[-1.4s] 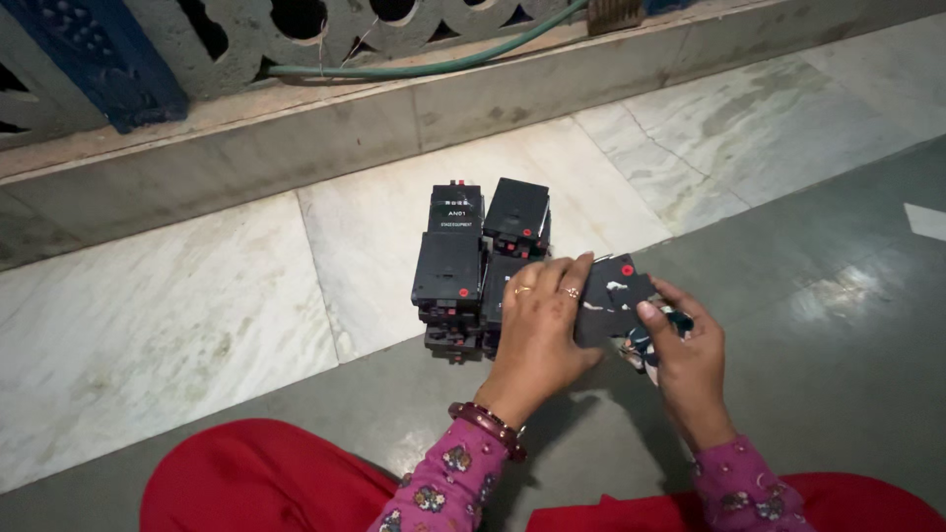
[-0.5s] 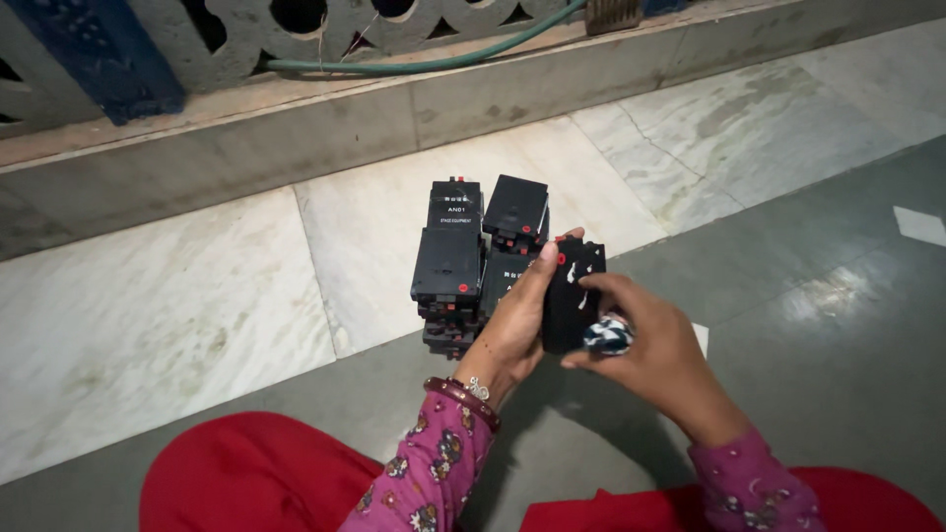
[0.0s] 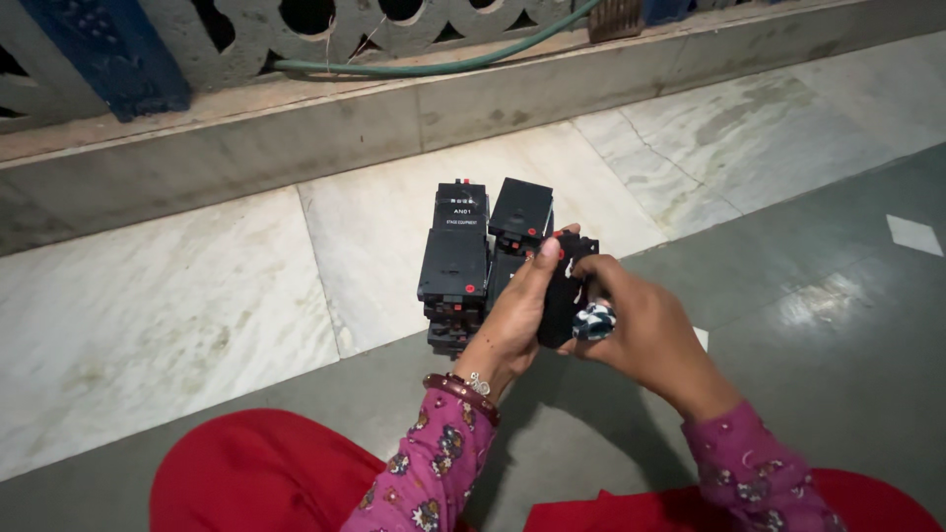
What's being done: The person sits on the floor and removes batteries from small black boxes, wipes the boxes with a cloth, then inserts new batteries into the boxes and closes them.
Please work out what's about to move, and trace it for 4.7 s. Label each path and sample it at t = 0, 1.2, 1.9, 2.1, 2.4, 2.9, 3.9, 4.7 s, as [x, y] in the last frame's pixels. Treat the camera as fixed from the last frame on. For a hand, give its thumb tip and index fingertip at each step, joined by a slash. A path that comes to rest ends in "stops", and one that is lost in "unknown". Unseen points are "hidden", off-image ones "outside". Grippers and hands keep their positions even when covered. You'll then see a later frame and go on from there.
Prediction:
black battery box: [569, 291] [556, 276] [544, 263] [546, 264] [523, 264] [539, 270] [628, 317] [617, 305]
patterned cloth: [594, 322] [609, 316] [570, 295] [570, 291] [571, 293] [660, 295] [683, 350] [657, 361]
black battery cover: [562, 319] [556, 303] [555, 277] [555, 270] [555, 260] [628, 263] hidden hidden
copper AA battery: hidden hidden hidden hidden [524, 262] [536, 262] [629, 313] [620, 304]
copper AA battery: hidden hidden hidden hidden [529, 273] [545, 273] [632, 325] [622, 316]
copper AA battery: hidden hidden hidden hidden [534, 284] [552, 285] [634, 339] [621, 329]
copper AA battery: hidden hidden hidden hidden [537, 296] [561, 296] [638, 352] [622, 341]
left hand: [549, 240]/[582, 231] [521, 236]/[558, 218] [540, 261]/[554, 217] [538, 263]/[555, 219] [500, 240]/[521, 198] [474, 225]/[551, 227] [589, 281]/[628, 294] [603, 305]/[603, 275]
right hand: [561, 349]/[583, 273] [610, 280]/[603, 267] [559, 246]/[543, 251] [559, 250]/[544, 254] [571, 253]/[550, 241] [671, 257]/[661, 251] [682, 323]/[689, 318] [643, 325]/[639, 315]

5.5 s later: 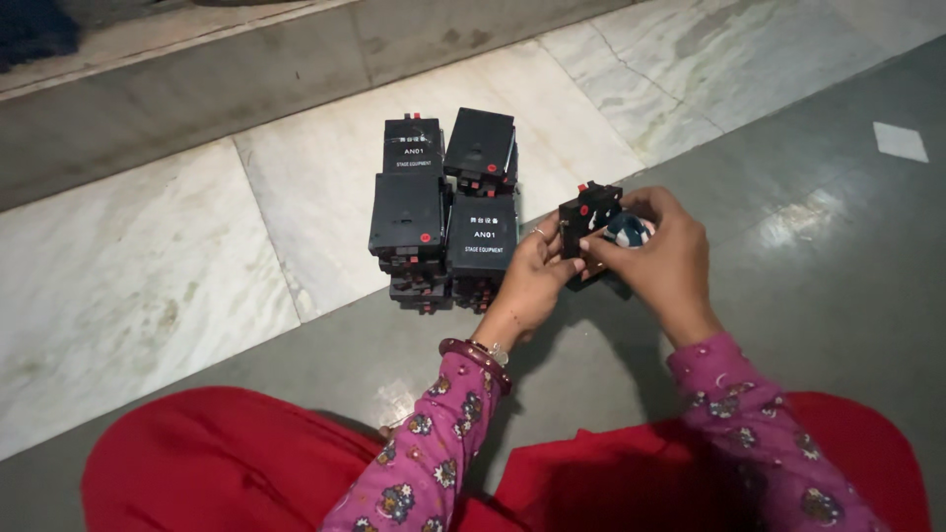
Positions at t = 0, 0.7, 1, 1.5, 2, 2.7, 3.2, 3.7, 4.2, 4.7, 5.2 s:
black battery box: [590, 226] [571, 218] [576, 223] [563, 220] [558, 217] [562, 214] [551, 213] [553, 218] [561, 233] stops
patterned cloth: [625, 231] [600, 249] [599, 265] [648, 279] [619, 299] [631, 279] [603, 293] [607, 297] [620, 303] stops
copper AA battery: hidden hidden hidden [627, 254] [597, 285] hidden hidden hidden hidden hidden hidden
left hand: [579, 264]/[575, 207] [575, 253]/[571, 206] [572, 255]/[576, 215] [558, 250]/[551, 198] [553, 247]/[548, 195] [548, 242]/[547, 196] [573, 228]/[511, 173] [558, 231]/[521, 194] [578, 250]/[538, 215] [584, 250]/[550, 221] [591, 250]/[566, 234]
right hand: [589, 241]/[628, 209] [575, 252]/[583, 212] [592, 271]/[575, 232] [648, 245]/[644, 247] [611, 275]/[610, 282] [624, 245]/[617, 238] [587, 268]/[585, 241] [587, 274]/[587, 250] [593, 291]/[595, 262] [603, 287]/[605, 263] [600, 290]/[602, 268]

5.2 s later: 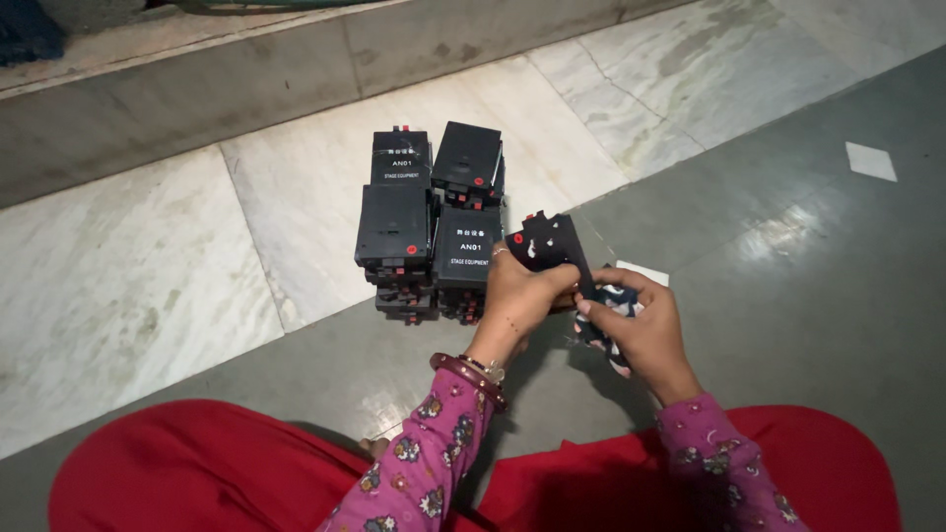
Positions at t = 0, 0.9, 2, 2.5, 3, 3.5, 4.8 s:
black battery box: [548, 253] [544, 315] [575, 208] [563, 153] [546, 164] [578, 167] [597, 190]
patterned cloth: [605, 322] [607, 293] [620, 296] [609, 237] [600, 236] [620, 236] [620, 223]
copper AA battery: hidden [557, 325] [584, 238] [567, 185] [577, 189] [586, 192] hidden
copper AA battery: hidden [563, 333] [587, 252] [588, 233] [589, 217] [590, 203] hidden
left hand: [574, 264]/[550, 248] [538, 321]/[527, 309] [559, 236]/[555, 184] [585, 179]/[534, 132] [574, 189]/[508, 163] [568, 199]/[543, 161] [581, 233]/[578, 186]
right hand: [583, 304]/[585, 281] [589, 289]/[600, 281] [613, 259]/[624, 238] [591, 213]/[613, 171] [580, 218]/[592, 191] [610, 206]/[621, 191] [594, 214]/[629, 200]

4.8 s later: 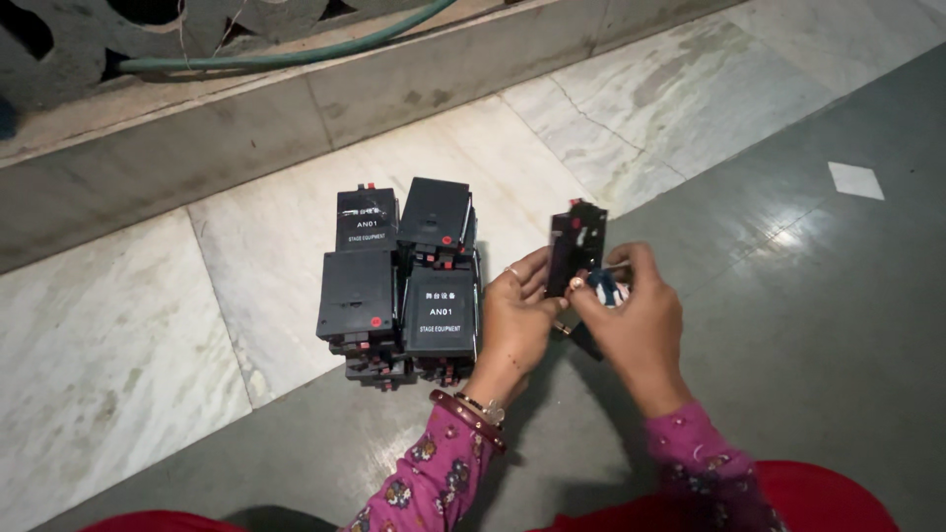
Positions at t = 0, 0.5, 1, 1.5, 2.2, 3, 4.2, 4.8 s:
black battery box: [578, 251] [556, 258] [540, 275] [528, 272] [567, 249] [245, 264] [131, 301] [146, 307]
patterned cloth: [605, 288] [599, 314] [611, 359] [591, 376] [628, 361] [353, 355] [250, 374] [251, 388]
copper AA battery: hidden [585, 294] [601, 330] [570, 346] [554, 386] stops
copper AA battery: hidden [559, 300] [552, 315] [539, 312] [582, 299] [286, 319] [191, 363] [190, 391]
left hand: [565, 298]/[558, 246] [555, 300]/[546, 254] [533, 319]/[525, 270] [521, 318]/[514, 269] [551, 312]/[544, 246] [243, 338]/[235, 270] [179, 370]/[144, 308] [185, 394]/[141, 307]
right hand: [575, 279]/[613, 262] [581, 302]/[588, 281] [614, 323]/[608, 324] [585, 346]/[583, 340] [633, 306]/[626, 289] [315, 330]/[315, 295] [215, 403]/[195, 352] [197, 415]/[212, 364]

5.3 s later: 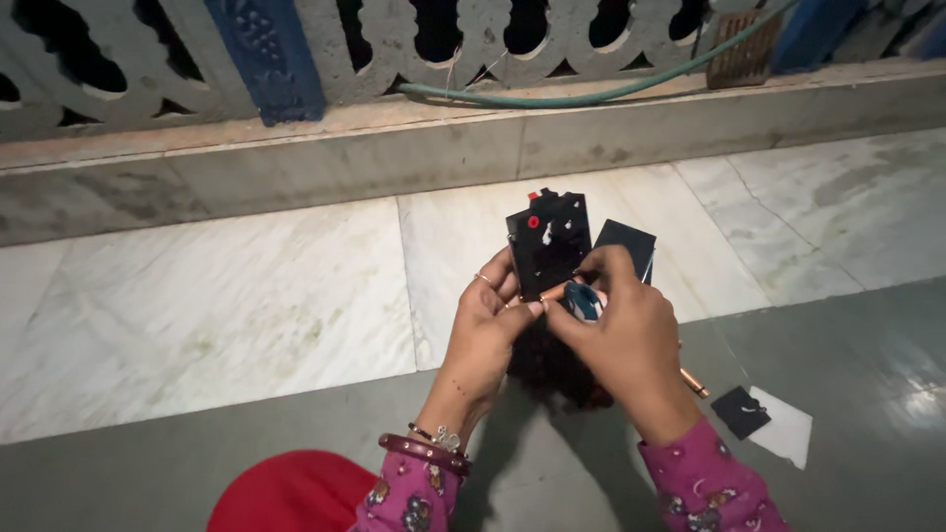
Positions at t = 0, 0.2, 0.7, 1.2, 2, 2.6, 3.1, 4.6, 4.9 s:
black battery box: [550, 244] [549, 239] [546, 244] [544, 244] [607, 271] [612, 268] [603, 259] [569, 271] [573, 277]
patterned cloth: [582, 301] [579, 291] [556, 300] [557, 298] [644, 346] [647, 345] [658, 330] [652, 363] [656, 365]
copper AA battery: [553, 293] [550, 287] hidden hidden [600, 326] [612, 327] [608, 312] hidden hidden
left hand: [540, 309]/[535, 242] [535, 304]/[530, 236] [535, 300]/[533, 236] [541, 295]/[535, 238] [581, 328]/[582, 259] [588, 329]/[586, 256] [579, 320]/[578, 249] [597, 314]/[546, 254] [605, 323]/[558, 260]
right hand: [548, 300]/[589, 271] [546, 294]/[600, 254] [534, 300]/[588, 229] [545, 302]/[565, 278] [612, 351]/[604, 310] [625, 345]/[615, 318] [662, 344]/[624, 297] [615, 352]/[600, 293] [620, 354]/[605, 295]

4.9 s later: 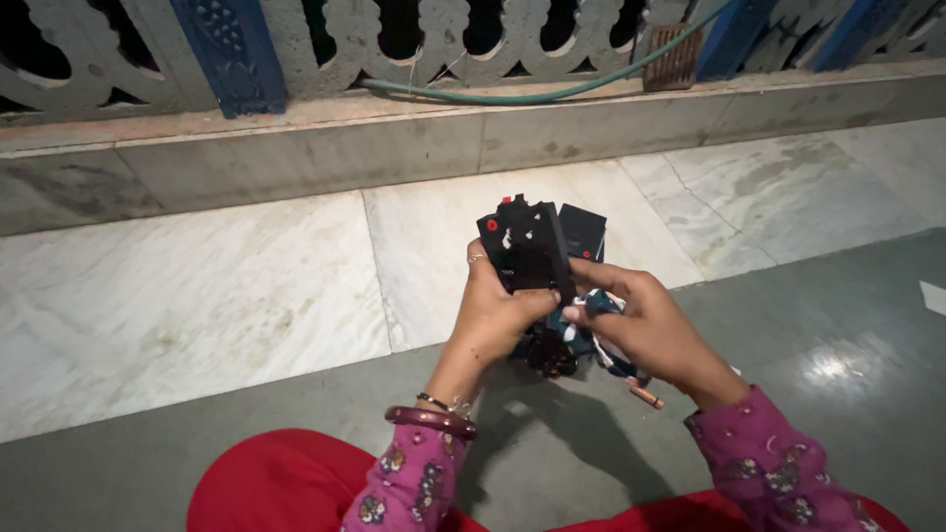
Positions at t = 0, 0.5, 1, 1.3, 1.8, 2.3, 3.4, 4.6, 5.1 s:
black battery box: [525, 251] [531, 254] [584, 277] [616, 279] [588, 247] [535, 205] [516, 216] [512, 226] [471, 225]
patterned cloth: [600, 325] [608, 316] [682, 332] [650, 376] [666, 339] [555, 229] [530, 227] [539, 185] [498, 276]
copper AA battery: hidden [563, 293] [676, 286] [635, 355] [654, 374] stops
left hand: [555, 291]/[511, 237] [549, 286]/[514, 253] [573, 304]/[558, 275] [600, 312]/[591, 273] [561, 278]/[559, 248] [523, 226]/[530, 195] [482, 227]/[501, 183] [461, 231]/[516, 215] [434, 228]/[491, 215]
right hand: [570, 318]/[554, 267] [578, 306]/[574, 241] [680, 307]/[683, 297] [644, 360]/[642, 352] [688, 324]/[685, 312] [562, 237]/[567, 201] [545, 247]/[536, 207] [539, 207]/[528, 164] [503, 284]/[486, 247]

